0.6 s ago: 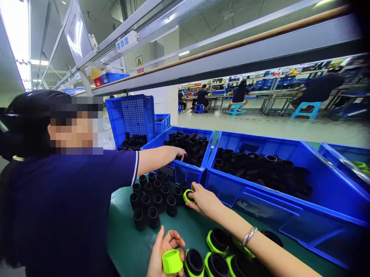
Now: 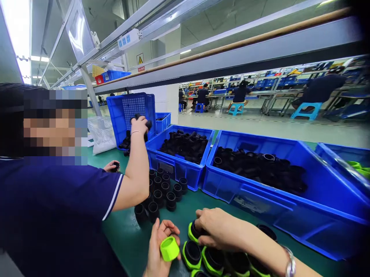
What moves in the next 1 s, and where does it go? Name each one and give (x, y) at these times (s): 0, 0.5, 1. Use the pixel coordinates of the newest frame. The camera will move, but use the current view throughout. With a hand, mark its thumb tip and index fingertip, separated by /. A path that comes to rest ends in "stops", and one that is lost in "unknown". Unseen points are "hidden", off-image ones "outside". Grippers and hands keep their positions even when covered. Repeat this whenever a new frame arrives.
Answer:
lime green plastic ring: (169, 249) (168, 237) (168, 198)
left hand: (161, 218)/(172, 227) (155, 232)/(164, 228) (154, 234)/(163, 237)
right hand: (202, 237)/(202, 234) (170, 252)/(171, 249) (166, 206)/(170, 202)

